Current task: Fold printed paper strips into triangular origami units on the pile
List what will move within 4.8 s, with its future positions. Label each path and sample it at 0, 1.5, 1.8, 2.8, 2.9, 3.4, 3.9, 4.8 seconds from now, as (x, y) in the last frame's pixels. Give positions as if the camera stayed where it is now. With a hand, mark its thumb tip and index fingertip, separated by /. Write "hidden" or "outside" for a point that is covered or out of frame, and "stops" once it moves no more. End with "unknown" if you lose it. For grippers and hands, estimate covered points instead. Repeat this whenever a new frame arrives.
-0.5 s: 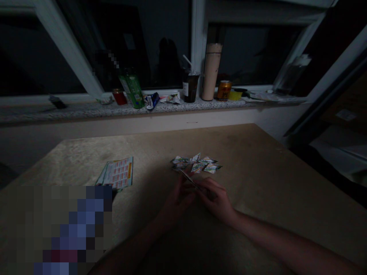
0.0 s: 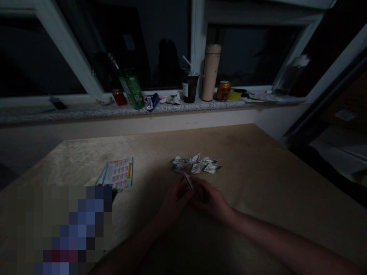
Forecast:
folded printed paper piece: (189, 182) (196, 181) (193, 186) (190, 185) (190, 187) (193, 192) (197, 198) (197, 201)
left hand: (193, 191)/(190, 174) (194, 189)/(196, 183) (189, 186)/(193, 194) (196, 192)/(196, 190) (194, 190)/(195, 193) (197, 195)/(198, 199) (194, 191)/(197, 206) (193, 191)/(195, 211)
right hand: (195, 200)/(191, 179) (200, 189)/(196, 175) (203, 188)/(194, 180) (197, 185)/(197, 191) (197, 186)/(197, 192) (196, 186)/(195, 192) (196, 186)/(195, 193) (194, 188)/(195, 198)

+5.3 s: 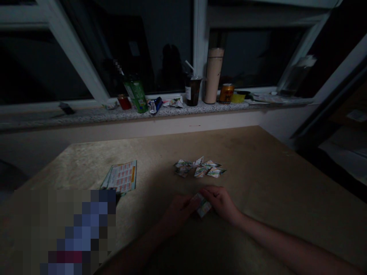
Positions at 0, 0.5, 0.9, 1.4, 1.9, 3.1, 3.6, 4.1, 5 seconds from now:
folded printed paper piece: (202, 205) (196, 193) (198, 193) (196, 195) (194, 197) (196, 194) (196, 199) stops
left hand: (199, 197)/(199, 215) (189, 187)/(193, 208) (190, 190)/(189, 208) (192, 191)/(191, 207) (188, 190)/(192, 193) (201, 208)/(199, 188) (195, 199)/(196, 199) (195, 199)/(193, 189) (195, 194)/(195, 185)
right hand: (200, 190)/(203, 202) (202, 189)/(204, 205) (195, 201)/(201, 215) (194, 208)/(200, 220) (194, 214)/(196, 196) (201, 200)/(198, 194) (199, 210)/(199, 198) (202, 200)/(206, 206) (202, 198)/(201, 189)

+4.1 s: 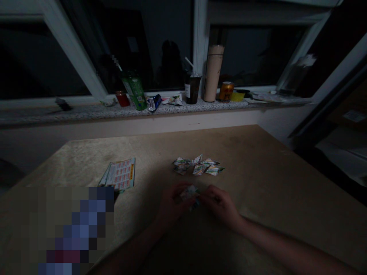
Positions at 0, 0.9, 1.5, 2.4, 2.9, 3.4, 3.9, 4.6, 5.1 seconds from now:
folded printed paper piece: (192, 196) (192, 195) (194, 195) (195, 201) (195, 203) (197, 202) stops
left hand: (193, 196)/(191, 186) (193, 191)/(193, 183) (191, 189)/(194, 194) (195, 196)/(195, 206) (192, 195)/(194, 206) (192, 195)/(194, 206) (195, 196)/(191, 212) (192, 194)/(190, 209) (193, 194)/(191, 208)
right hand: (200, 197)/(204, 203) (200, 195)/(198, 187) (201, 193)/(201, 185) (196, 198)/(198, 205) (197, 199)/(198, 206) (198, 195)/(202, 204) (198, 195)/(204, 204) (198, 197)/(198, 208) (200, 194)/(200, 207)

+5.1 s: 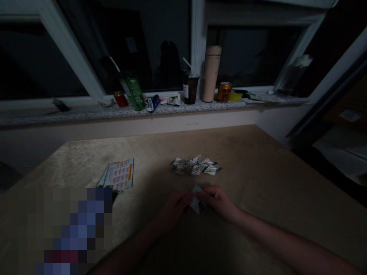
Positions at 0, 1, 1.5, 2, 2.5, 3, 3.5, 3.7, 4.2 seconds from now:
folded printed paper piece: (197, 199) (193, 198) (194, 195) (195, 193) (195, 192) (195, 193) (199, 184) (199, 186) (195, 192)
left hand: (191, 194)/(190, 208) (190, 193)/(191, 203) (187, 190)/(190, 203) (186, 188)/(188, 199) (186, 188)/(188, 202) (190, 190)/(192, 186) (196, 201)/(195, 183) (199, 209)/(196, 184) (198, 211)/(197, 191)
right hand: (198, 194)/(198, 206) (197, 192)/(201, 204) (197, 189)/(207, 200) (201, 187)/(207, 198) (203, 186)/(207, 196) (199, 192)/(209, 202) (200, 194)/(206, 203) (199, 196)/(205, 203) (195, 203)/(197, 206)

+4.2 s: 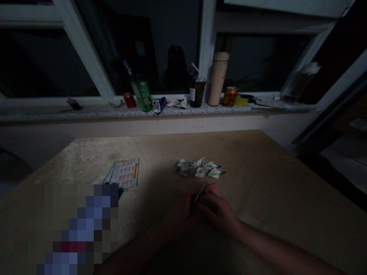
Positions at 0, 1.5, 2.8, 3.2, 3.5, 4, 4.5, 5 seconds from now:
left hand: (202, 213)/(201, 193) (193, 187)/(195, 195) (196, 194)/(199, 208) (200, 199)/(199, 208) (200, 198)/(198, 209) (201, 203)/(198, 218) (200, 200)/(195, 215) (197, 194)/(196, 208)
right hand: (200, 204)/(201, 207) (202, 204)/(198, 191) (202, 196)/(200, 186) (202, 194)/(200, 187) (202, 195)/(200, 188) (200, 196)/(204, 208) (202, 193)/(208, 206) (205, 191)/(209, 205)

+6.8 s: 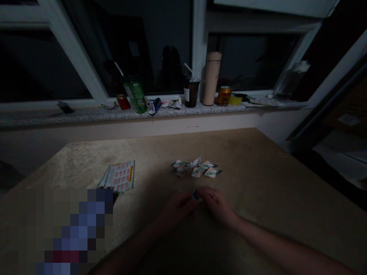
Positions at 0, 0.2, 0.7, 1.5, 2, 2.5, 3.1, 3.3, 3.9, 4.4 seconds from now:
left hand: (196, 198)/(195, 212) (196, 200)/(195, 211) (193, 195)/(194, 211) (194, 195)/(193, 208) (196, 201)/(196, 188) (196, 202)/(195, 189) (196, 201)/(195, 187) (196, 200)/(195, 186) (196, 198)/(200, 201) (189, 196)/(194, 199)
right hand: (198, 190)/(200, 206) (196, 192)/(198, 208) (196, 198)/(195, 210) (198, 193)/(205, 207) (199, 196)/(205, 203) (198, 198)/(196, 191) (201, 199)/(195, 189) (202, 199)/(196, 189) (203, 199)/(197, 189) (202, 202)/(193, 195)

